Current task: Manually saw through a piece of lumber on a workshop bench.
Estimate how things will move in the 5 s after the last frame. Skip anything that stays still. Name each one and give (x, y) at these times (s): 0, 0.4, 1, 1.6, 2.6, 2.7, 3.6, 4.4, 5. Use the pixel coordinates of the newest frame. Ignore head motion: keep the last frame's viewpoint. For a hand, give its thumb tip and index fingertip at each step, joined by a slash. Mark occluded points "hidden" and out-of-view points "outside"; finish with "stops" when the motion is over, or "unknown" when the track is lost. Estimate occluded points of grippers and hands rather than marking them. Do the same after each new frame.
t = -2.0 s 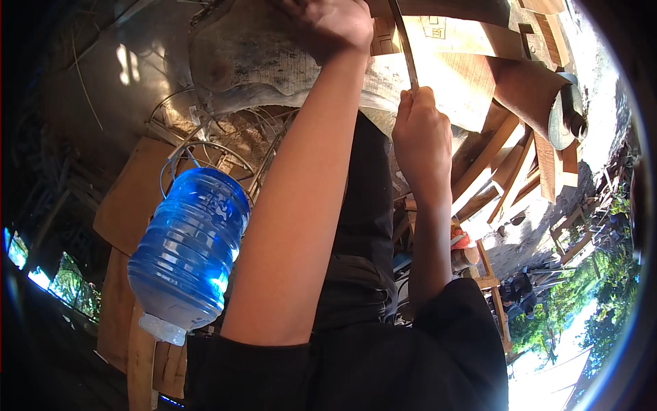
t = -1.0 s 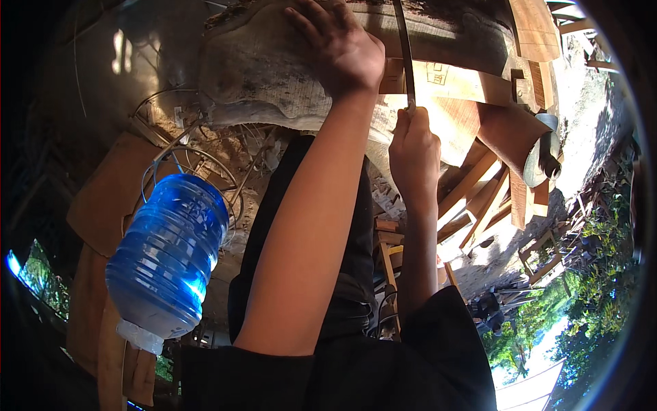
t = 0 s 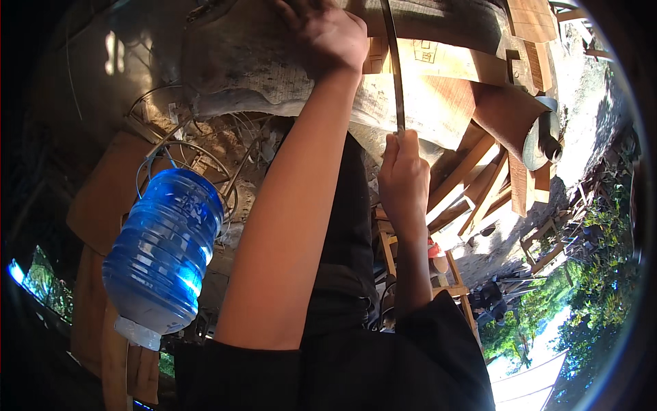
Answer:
thin metal hacksaw blade: (395, 57) (403, 43) (410, 93) (401, 130) (405, 92) (402, 90) (417, 65) (424, 52) (413, 38)
wooden plank with pencil markings: (419, 57) (426, 60) (425, 58) (429, 54) (430, 43) (427, 42) (438, 27) (435, 27) (427, 28)
left hand: (336, 8)/outside (352, 5)/outside (346, 6)/outside (338, 6)/outside outside outside outside outside outside
right hand: (389, 138)/(396, 148) (409, 112)/(414, 122) (398, 170)/(403, 177) (388, 203)/(393, 203) (388, 170)/(396, 167) (389, 168)/(396, 165) (411, 148)/(417, 154) (427, 137)/(432, 151) (425, 118)/(431, 131)

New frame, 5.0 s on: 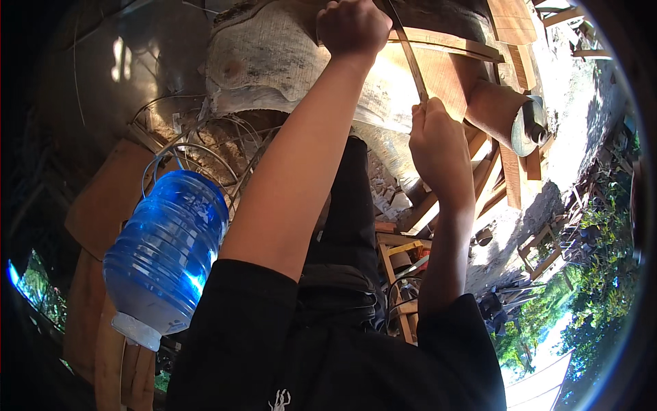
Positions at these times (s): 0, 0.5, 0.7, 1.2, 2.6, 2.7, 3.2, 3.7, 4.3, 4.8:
thin metal hacksaw blade: (406, 44) (411, 44) (402, 39) (407, 43) (376, 43) (411, 42) (411, 45) (408, 55) (407, 60) (399, 76)
wooden plank with pencil markings: (417, 37) (421, 37) (415, 38) (419, 36) (393, 29) (425, 41) (424, 45) (421, 54) (426, 59) (420, 61)
left hand: (367, 8)/(362, 12) (372, 6)/(366, 11) (367, 7)/(363, 12) (370, 7)/(367, 15) (322, 2)/(325, 10) (366, 16)/(364, 22) (362, 16)/(358, 18) (378, 25)/(372, 27) (379, 29)/(371, 31) (375, 29)/(365, 28)
right hand: (419, 110)/(424, 122) (418, 109)/(420, 122) (405, 93)/(410, 104) (402, 106)/(408, 115) (376, 113)/(384, 123) (405, 86)/(411, 96) (407, 87)/(412, 99) (409, 113)/(413, 122) (401, 89)/(405, 97) (395, 129)/(402, 135)

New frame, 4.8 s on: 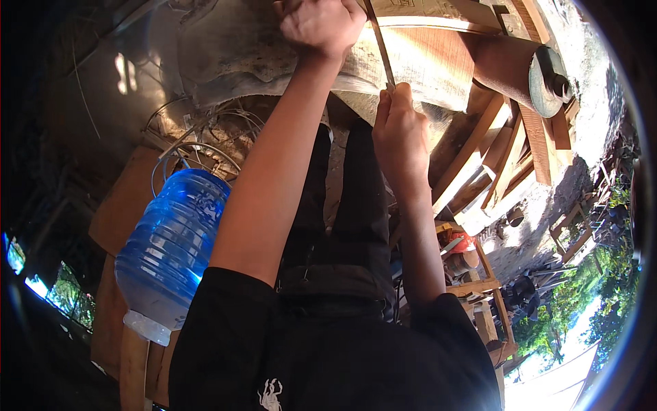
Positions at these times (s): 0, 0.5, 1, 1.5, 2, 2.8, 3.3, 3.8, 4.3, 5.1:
thin metal hacksaw blade: (378, 35) (378, 28) (381, 40) (383, 32) (381, 13) (374, 45) (376, 29) (384, 15) (377, 26) (385, 28)
left hand: outside outside outside outside outside outside (341, 1)/(331, 3) (347, 2)/(339, 5) (343, 10)/(336, 9) (347, 6)/(337, 1)
right hand: (384, 95)/(394, 102) (371, 69)/(382, 77) (378, 102)/(387, 108) (379, 80)/(388, 89) (379, 49)/(388, 54) (379, 123)/(387, 124) (381, 105)/(389, 111) (397, 78)/(407, 89) (393, 92)/(400, 102) (392, 93)/(400, 104)

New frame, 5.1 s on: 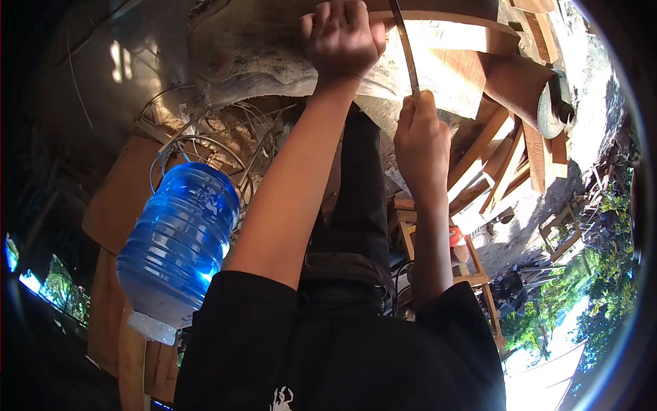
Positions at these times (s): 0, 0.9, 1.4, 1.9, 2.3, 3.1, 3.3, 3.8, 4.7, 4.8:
thin metal hacksaw blade: (404, 39) (384, 65) (388, 38) (396, 50) (397, 51) (395, 51) (393, 53) (392, 41) (395, 18) (390, 27)
left hand: (370, 13)/(360, 7) outside outside outside outside outside outside outside outside outside
right hand: (406, 105)/(413, 116) (377, 137)/(383, 133) (375, 80)/(383, 84) (383, 104)/(390, 105) (384, 101)/(389, 105) (380, 105)/(386, 105) (378, 108)/(385, 107) (380, 90)/(388, 96) (385, 49)/(392, 58) (378, 76)/(386, 82)

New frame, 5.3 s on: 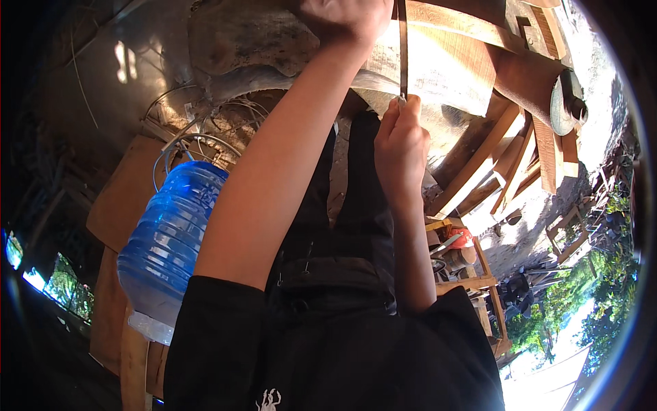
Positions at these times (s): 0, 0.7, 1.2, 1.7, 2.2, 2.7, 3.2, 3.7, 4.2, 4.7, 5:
thin metal hacksaw blade: (403, 41) (401, 26) (424, 45) (404, 47) (404, 44) (408, 19) (406, 13) (400, 30) (408, 36) (411, 13) (412, 25)
right hand: (396, 95)/(402, 99) (392, 59)/(399, 64) (404, 98)/(409, 99) (388, 99)/(397, 100) (395, 93)/(399, 97) (395, 56)/(403, 64) (395, 50)/(401, 58) (395, 86)/(402, 88) (393, 95)/(404, 97) (399, 64)/(407, 68) (406, 92)/(410, 99)

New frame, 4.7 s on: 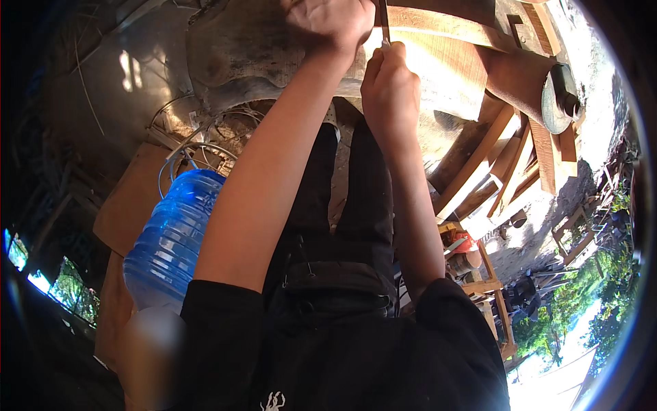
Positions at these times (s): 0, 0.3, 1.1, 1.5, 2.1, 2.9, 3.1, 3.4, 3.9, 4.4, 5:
thin metal hacksaw blade: (384, 18) (386, 31) (388, 29) (387, 31) (383, 44) (375, 45) (384, 26) (379, 52) (381, 18) (377, 25) (383, 32)
right hand: (376, 71)/(384, 74) (384, 99)/(389, 105) (386, 87)/(390, 96) (381, 82)/(387, 89) (376, 103)/(381, 110) (373, 97)/(379, 102) (373, 66)/(380, 73) (371, 105)/(377, 109) (375, 55)/(383, 63) (376, 86)/(383, 92) (382, 92)/(388, 95)

